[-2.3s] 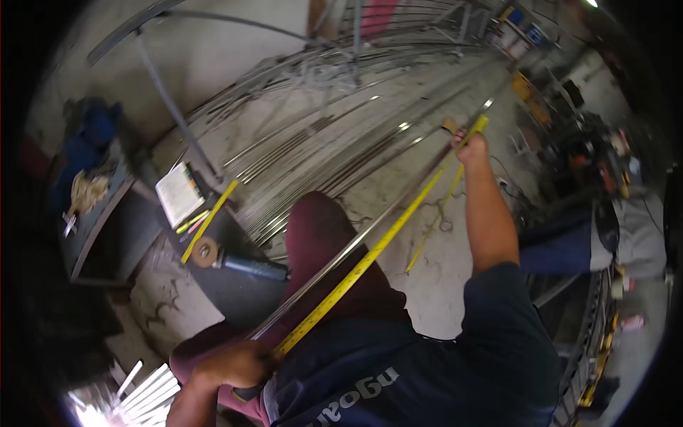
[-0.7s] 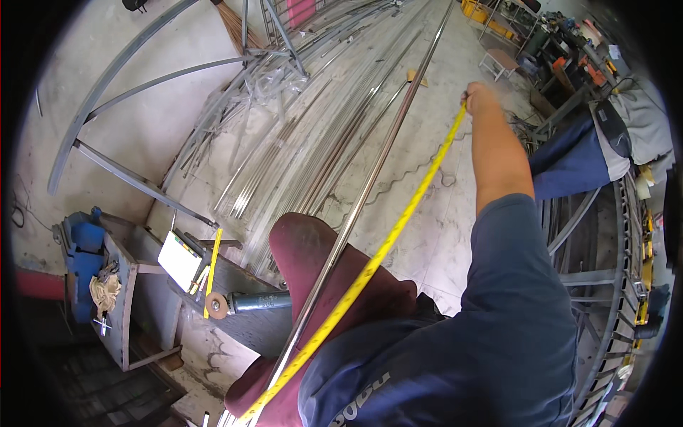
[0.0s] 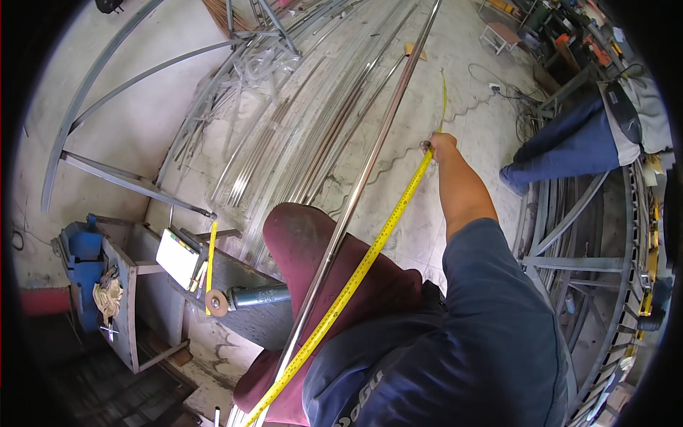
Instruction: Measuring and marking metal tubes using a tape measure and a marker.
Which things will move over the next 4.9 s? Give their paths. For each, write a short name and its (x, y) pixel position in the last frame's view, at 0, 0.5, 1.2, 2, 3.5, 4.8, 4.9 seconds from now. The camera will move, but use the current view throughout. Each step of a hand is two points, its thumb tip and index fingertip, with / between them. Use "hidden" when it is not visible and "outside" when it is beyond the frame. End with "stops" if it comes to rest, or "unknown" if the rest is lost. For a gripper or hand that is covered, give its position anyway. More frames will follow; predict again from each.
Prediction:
yellow tape measure: (374, 251) (380, 250) (380, 252) (401, 146) (409, 137) stops
long shiny steel tube: (344, 222) (342, 219) (338, 222) (366, 169) stops
left hand: outside outside outside (324, 330)/(307, 332) (353, 306)/(336, 309) (353, 317)/(336, 319) (354, 318)/(336, 319)
right hand: (435, 136)/(432, 137) (436, 145)/(434, 144) (433, 147)/(430, 147) (432, 60)/(427, 64) (428, 55)/(426, 61) stops

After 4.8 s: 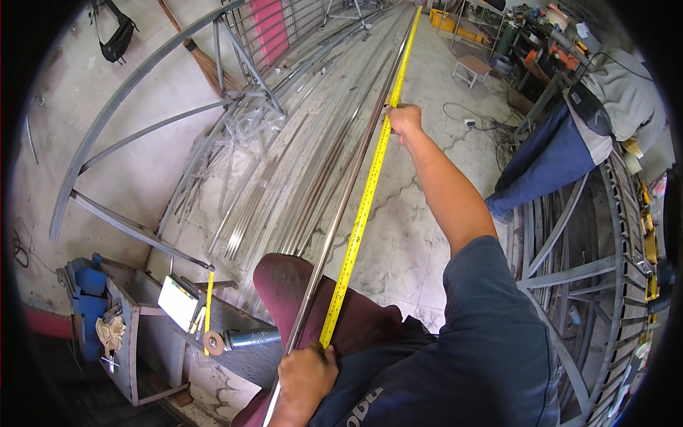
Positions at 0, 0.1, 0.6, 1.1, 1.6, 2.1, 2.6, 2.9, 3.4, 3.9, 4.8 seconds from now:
yellow tape measure: (369, 190) (369, 191) (371, 191) (371, 190) (370, 194) (334, 231) (299, 327) (292, 358) (287, 384) (281, 409) (328, 279)
long shiny steel tube: (337, 219) (338, 217) (339, 216) (340, 216) (340, 218) (320, 250) (290, 340) (282, 372) (276, 393) (270, 415) (314, 298)
left hand: (331, 349)/(317, 352) (332, 350)/(317, 352) (333, 351)/(319, 356) (334, 355)/(320, 358) (331, 360)/(316, 364) (281, 416)/(273, 418) outside outside outside outside outside
right hand: (384, 107)/(383, 110) (386, 106)/(386, 109) (388, 105)/(387, 108) (388, 104)/(387, 108) (385, 106)/(384, 110) (360, 136)/(361, 144) (351, 154)/(356, 154) (351, 149)/(360, 152) (348, 164)/(367, 155) (257, 421)/(262, 409) outside/(251, 407)

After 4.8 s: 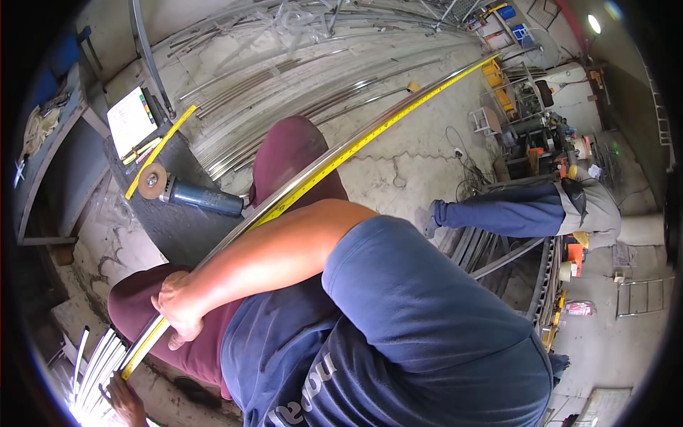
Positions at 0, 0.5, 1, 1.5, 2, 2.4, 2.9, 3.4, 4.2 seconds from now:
yellow tape measure: (309, 181) (242, 227) (291, 157) (281, 163) (201, 231) (191, 241) (210, 231) (189, 254) (260, 184)
long shiny steel tube: (283, 192) (222, 229) (222, 207) (220, 206) (177, 245) (171, 253) (163, 266) (161, 267) (196, 235)
left hand: (121, 383)/(109, 371) (142, 351)/(129, 330) (200, 257)/(188, 240) (182, 266)/(175, 260) (115, 348)/(102, 335) (112, 357)/(101, 347) (113, 358)/(102, 346) (114, 358)/(104, 347) (181, 280)/(166, 274)
right hand: (176, 344)/(158, 290) (250, 263)/(248, 214) (326, 144)/(335, 120) (328, 110)/(340, 111) (333, 105)/(347, 106) (333, 101)/(350, 102) (145, 266)/(168, 251) (137, 285)/(160, 275) (291, 138)/(317, 132)

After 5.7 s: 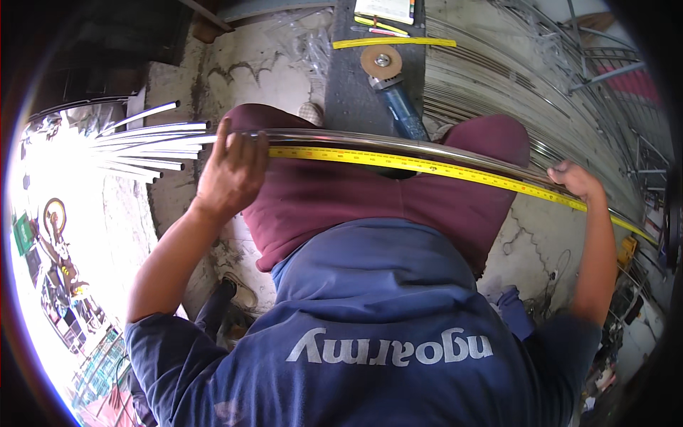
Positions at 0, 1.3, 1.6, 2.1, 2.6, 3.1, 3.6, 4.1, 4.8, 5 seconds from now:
yellow tape measure: (443, 169) (435, 161) (431, 161) (430, 160) (422, 166) (407, 169) (410, 167) (407, 164) (403, 161) (402, 161)
long shiny steel tube: (395, 144) (414, 145) (410, 144) (408, 145) (399, 150) (389, 153) (393, 151) (392, 148) stops
white marker pen: (384, 32) (384, 32) (384, 32) (384, 32) (384, 32) (384, 38) (416, 68) (478, 148) (468, 155) (467, 155)
left hand: (257, 158)/(261, 130) (229, 148)/(231, 124) (223, 146)/(226, 123) (220, 151)/(223, 124) (218, 155)/(222, 125) (217, 157)/(223, 125) (216, 158)/(222, 125) (216, 155)/(224, 123) stops
right hand: (547, 172)/(553, 183) (533, 166)/(538, 181) (529, 164)/(536, 164) (524, 164)/(534, 160) (480, 76)/(491, 76) (398, 35)/(400, 38) (437, 34)/(439, 25) (433, 145)/(437, 140) (420, 150)/(433, 156) (419, 151)/(433, 156)

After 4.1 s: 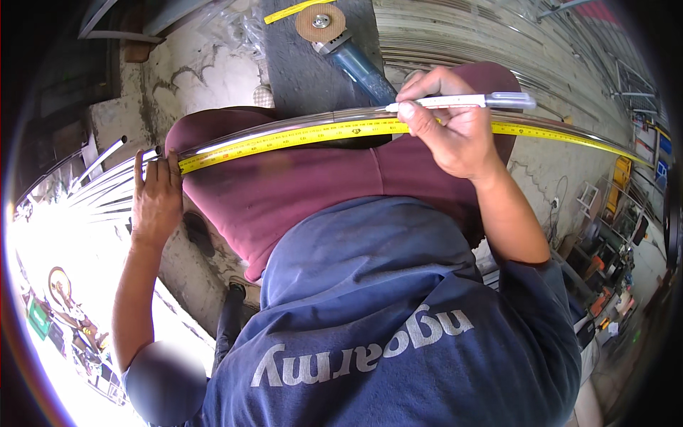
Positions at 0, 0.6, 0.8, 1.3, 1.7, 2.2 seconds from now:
white marker pen: (459, 101) (448, 110) (446, 111) (446, 113) (455, 104) (446, 168)
right hand: (401, 107)/(404, 99) (387, 115)/(405, 117) (386, 115)/(404, 118) (384, 116)/(403, 119) (392, 103)/(406, 104) (408, 142)/(408, 133)

